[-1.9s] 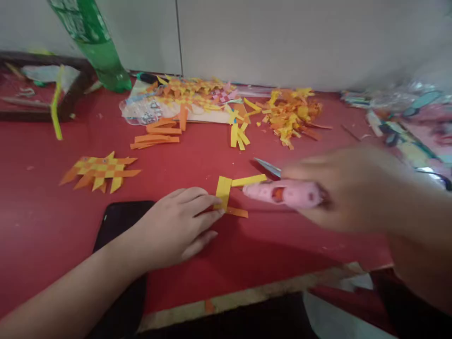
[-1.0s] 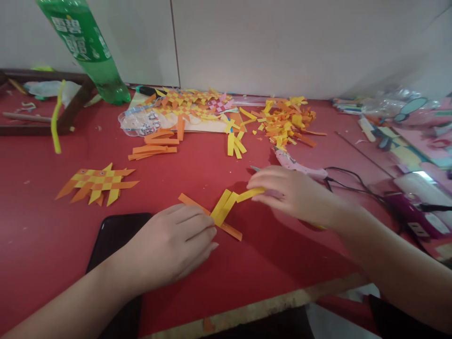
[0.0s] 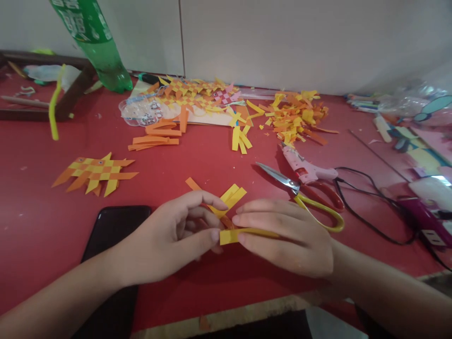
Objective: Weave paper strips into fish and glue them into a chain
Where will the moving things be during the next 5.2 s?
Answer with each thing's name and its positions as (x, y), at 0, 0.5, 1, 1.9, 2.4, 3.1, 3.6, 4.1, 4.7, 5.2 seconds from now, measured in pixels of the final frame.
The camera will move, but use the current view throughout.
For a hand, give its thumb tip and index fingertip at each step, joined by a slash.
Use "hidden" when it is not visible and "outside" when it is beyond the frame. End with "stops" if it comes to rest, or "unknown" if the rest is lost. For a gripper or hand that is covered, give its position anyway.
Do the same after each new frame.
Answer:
folded yellow paper strip: (240, 234) (233, 237) (230, 214) (225, 216) (226, 215) (225, 213) (233, 205) (229, 209) (230, 207) hidden
left hand: (220, 231)/(227, 214) (220, 232)/(223, 217) (208, 217)/(215, 216) (211, 230)/(217, 222) (211, 231)/(220, 220) (214, 237)/(222, 225) (212, 243)/(224, 227) (212, 245)/(226, 229) (211, 243)/(226, 223) (208, 240)/(233, 225)
right hand: (249, 240)/(242, 243) (235, 258)/(233, 251) (243, 219)/(233, 221) (237, 215)/(227, 219) (236, 216)/(225, 219) (235, 215)/(224, 220) (234, 212)/(227, 217) (242, 223)/(230, 218) (243, 218)/(233, 218) (242, 207)/(233, 206)

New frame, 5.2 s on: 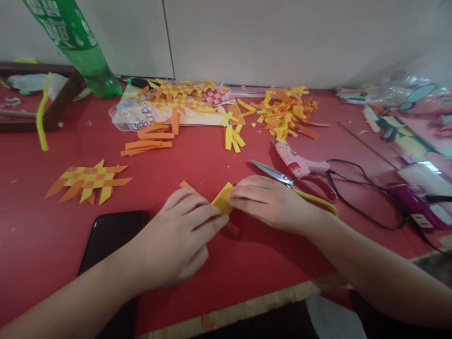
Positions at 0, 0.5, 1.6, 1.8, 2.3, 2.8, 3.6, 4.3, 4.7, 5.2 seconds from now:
yellow and orange paper weave: (222, 202) (222, 207) (232, 196) (230, 198) (230, 209) (230, 209) (241, 225) stops
folded orange paper strip: (175, 122) (175, 122) (175, 114) (176, 113) (168, 98) (195, 174) stops
left hand: (206, 241)/(229, 224) (209, 226)/(225, 213) (178, 125)/(174, 117) (171, 120)/(173, 111) (167, 102)/(175, 93) (190, 168)/(192, 160) (245, 266)/(233, 220) (248, 293)/(239, 228) (248, 291)/(238, 228) (250, 295)/(239, 226)
right hand: (237, 206)/(229, 205) (232, 217)/(222, 206) (249, 201)/(243, 197) (237, 219)/(224, 209) (243, 217)/(233, 215) (243, 210)/(230, 200) (251, 239)/(235, 213) (249, 234)/(236, 214) (250, 238)/(236, 213) (239, 211)/(241, 207)

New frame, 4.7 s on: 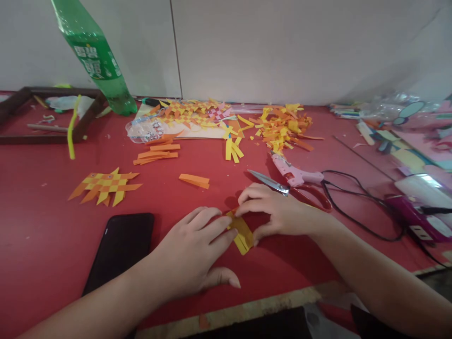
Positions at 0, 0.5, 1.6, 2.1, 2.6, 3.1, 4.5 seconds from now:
yellow and orange paper weave: (240, 232) (239, 231) (241, 230) (241, 230) (240, 229) (240, 229) (231, 210)
left hand: (243, 290)/(236, 232) (245, 294)/(237, 231) (243, 285)/(234, 232) (245, 292)/(236, 233) (244, 297)/(237, 232) (246, 299)/(237, 233) (243, 304)/(231, 225)
right hand: (248, 243)/(235, 219) (237, 216)/(239, 212) (245, 217)/(237, 218) (237, 211)/(237, 204) (236, 210)/(233, 197) (236, 209)/(233, 191) (240, 232)/(238, 220)

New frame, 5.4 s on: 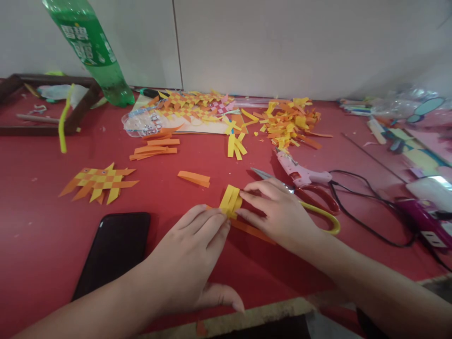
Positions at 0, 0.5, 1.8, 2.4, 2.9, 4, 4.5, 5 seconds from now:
yellow and orange paper weave: (231, 207) (230, 208) (229, 210) (229, 211) (229, 211) (231, 215) stops
left hand: (248, 319)/(232, 227) (246, 317)/(231, 228) (249, 306)/(231, 229) (244, 303)/(228, 237) (242, 306)/(233, 227) (237, 303)/(227, 230) (232, 295)/(230, 231) (234, 297)/(229, 232)
right hand: (239, 209)/(240, 195) (240, 215)/(239, 206) (244, 233)/(228, 217) (238, 219)/(235, 219) (236, 220)/(231, 218) (228, 193)/(226, 192) (185, 172)/(179, 166) (181, 180)/(176, 178)

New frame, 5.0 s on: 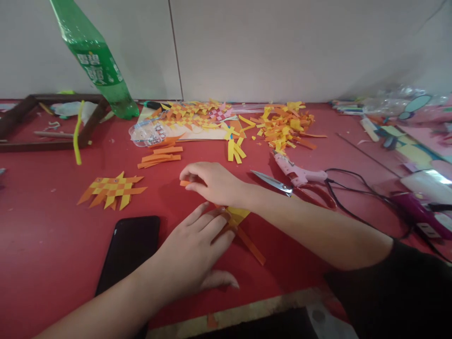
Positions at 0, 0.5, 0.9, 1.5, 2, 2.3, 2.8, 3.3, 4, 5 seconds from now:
folded orange paper strip: (192, 185) (232, 177) (249, 190) (247, 228) stops
left hand: (242, 291)/(233, 231) (237, 278)/(237, 230) (238, 267)/(232, 230) (236, 269)/(229, 231) (235, 265)/(236, 227) (236, 265)/(234, 228) (235, 266)/(232, 228) (238, 270)/(234, 225) (235, 269)/(231, 225) (235, 265)/(232, 223)
right hand: (187, 185)/(182, 182) (244, 195)/(226, 186) (249, 209)/(239, 207) (237, 217)/(230, 194) (246, 224)/(238, 220) (245, 223)/(236, 217) (242, 220)/(232, 221) (239, 219)/(231, 219) (240, 222)/(231, 221) (243, 220)/(236, 222)

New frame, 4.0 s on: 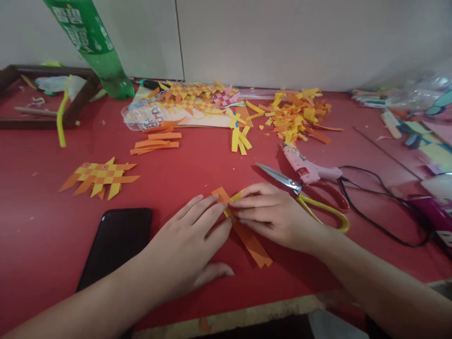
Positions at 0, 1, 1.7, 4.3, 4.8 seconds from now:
pink hot glue gun: (307, 169) (307, 169) (307, 169) hidden (273, 200)
left hand: (232, 270)/(230, 222) (232, 266)/(231, 220) (235, 265)/(235, 222) (247, 296)/(236, 222) (249, 297)/(235, 221)
right hand: (241, 219)/(231, 218) (244, 218)/(236, 219) (255, 218)/(237, 217) unknown

